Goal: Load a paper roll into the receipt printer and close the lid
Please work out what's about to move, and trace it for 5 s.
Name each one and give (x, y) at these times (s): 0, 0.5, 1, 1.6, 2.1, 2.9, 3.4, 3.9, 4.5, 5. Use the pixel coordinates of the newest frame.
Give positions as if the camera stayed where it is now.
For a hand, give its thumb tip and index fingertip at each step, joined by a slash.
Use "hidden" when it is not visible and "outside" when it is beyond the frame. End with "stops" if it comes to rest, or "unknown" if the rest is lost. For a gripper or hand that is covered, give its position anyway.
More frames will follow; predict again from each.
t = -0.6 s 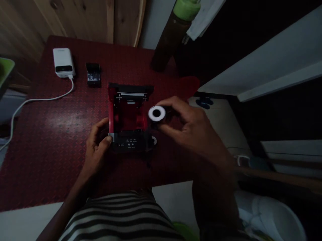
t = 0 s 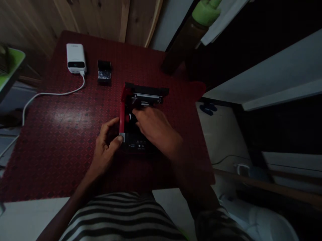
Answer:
black paper roll with white ends: (133, 119) (135, 122) (137, 122) hidden hidden hidden (138, 124) (134, 121) (134, 118) (159, 115)
left hand: (121, 135)/(120, 120) (121, 134)/(121, 120) (117, 95)/(116, 86) (129, 122)/(120, 108) (129, 123)/(122, 110) (125, 131)/(122, 115) stops
right hand: (140, 119)/(132, 120) (140, 125)/(129, 127) (145, 126)/(137, 130) (145, 137)/(137, 138) (144, 140)/(136, 137) (149, 151)/(158, 132) (149, 150)/(158, 132) (139, 118)/(132, 121) (137, 116)/(129, 114) (156, 117)/(152, 110)

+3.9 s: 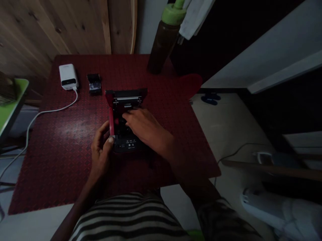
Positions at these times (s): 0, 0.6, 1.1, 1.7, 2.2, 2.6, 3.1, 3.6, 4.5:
black paper roll with white ends: (155, 141) (155, 141) (155, 141) (155, 141) (155, 141) (170, 136) (122, 124) (122, 123) (131, 128)
black paper roll with white ends: (124, 124) (124, 121) (139, 114) (151, 107) stops
left hand: (113, 135)/(112, 121) (112, 135)/(110, 122) (113, 134)/(111, 122) (112, 135)/(110, 122) (112, 135)/(110, 122) (112, 135)/(111, 122) (112, 136)/(111, 123) (112, 135)/(112, 123) (106, 94)/(114, 97)
right hand: (129, 120)/(123, 124) (127, 119)/(120, 118) (140, 116)/(135, 111) (145, 110)/(150, 105) (157, 144)/(154, 137) (164, 141)/(159, 132) (129, 120)/(124, 125) (131, 121)/(122, 127) (135, 127)/(128, 135)

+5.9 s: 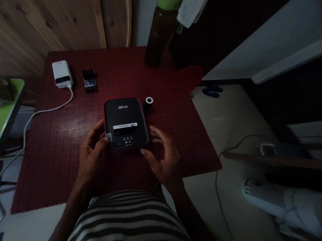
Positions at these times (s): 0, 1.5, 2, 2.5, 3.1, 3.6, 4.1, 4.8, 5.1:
black paper roll with white ends: hidden (122, 121) (122, 118) (163, 126) (150, 128) stops
black paper roll with white ends: (148, 104) (148, 104) (148, 104) (148, 104) (148, 104) (149, 102) (135, 118) (121, 120) (121, 121)
right hand: (142, 148)/(151, 127) (124, 118)/(118, 121) (123, 120)/(117, 119) (162, 130)/(162, 120) (167, 134)/(156, 125) (146, 106)/(147, 101) (139, 123)/(132, 116) (125, 118)/(119, 118) (129, 120)/(118, 123)

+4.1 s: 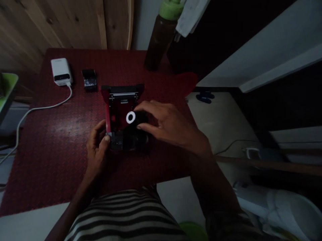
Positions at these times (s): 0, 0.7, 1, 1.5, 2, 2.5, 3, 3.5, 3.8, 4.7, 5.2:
black paper roll with white ends: (137, 118) (121, 120) (122, 122) (122, 122) (123, 120) (122, 119) (121, 120) hidden hidden hidden hidden
left hand: (108, 134)/(107, 121) (109, 134)/(107, 122) (108, 134)/(107, 122) (106, 131)/(106, 121) (102, 106)/(100, 98) (102, 110)/(99, 103) (102, 101)/(98, 92) (112, 107)/(106, 97) (115, 124)/(108, 108) (110, 133)/(106, 115) (110, 133)/(107, 115)
right hand: (140, 123)/(133, 117) (125, 119)/(119, 119) (129, 121)/(118, 123) (130, 129)/(125, 139) (133, 126)/(129, 136) (134, 125)/(131, 136) (129, 123)/(128, 131) (136, 129)/(128, 132) (132, 132)/(127, 135) (136, 146)/(145, 127) (133, 146)/(143, 128)

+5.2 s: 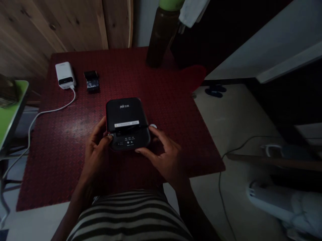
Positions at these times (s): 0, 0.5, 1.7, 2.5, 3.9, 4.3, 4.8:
black paper roll with white ends: (153, 127) (153, 127) (153, 127) (153, 127) (127, 120) (125, 122) (123, 120)
black paper roll with white ends: hidden (125, 121) (122, 118) (150, 100) stops
right hand: (136, 146)/(145, 127) (137, 147)/(144, 128) (126, 120)/(117, 116) (145, 102)/(150, 97) (132, 121)/(124, 122) (128, 117)/(124, 121) (127, 127)/(119, 133)

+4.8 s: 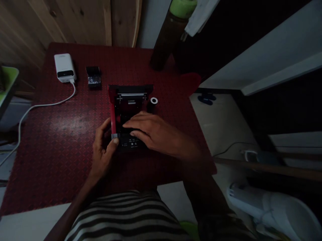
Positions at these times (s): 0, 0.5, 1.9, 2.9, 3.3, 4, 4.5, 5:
left hand: (117, 136)/(112, 119) (107, 123)/(104, 112) (106, 101)/(101, 90) (123, 123)/(116, 110) (116, 129)/(112, 114) (118, 134)/(114, 117) (117, 134)/(112, 118) (114, 137)/(111, 120)
right hand: (132, 127)/(123, 134) (123, 131)/(119, 132) (141, 121)/(132, 128) (137, 137)/(134, 130) (145, 141)/(150, 125) (141, 149)/(153, 129) (155, 137)/(154, 124) (128, 121)/(120, 121)

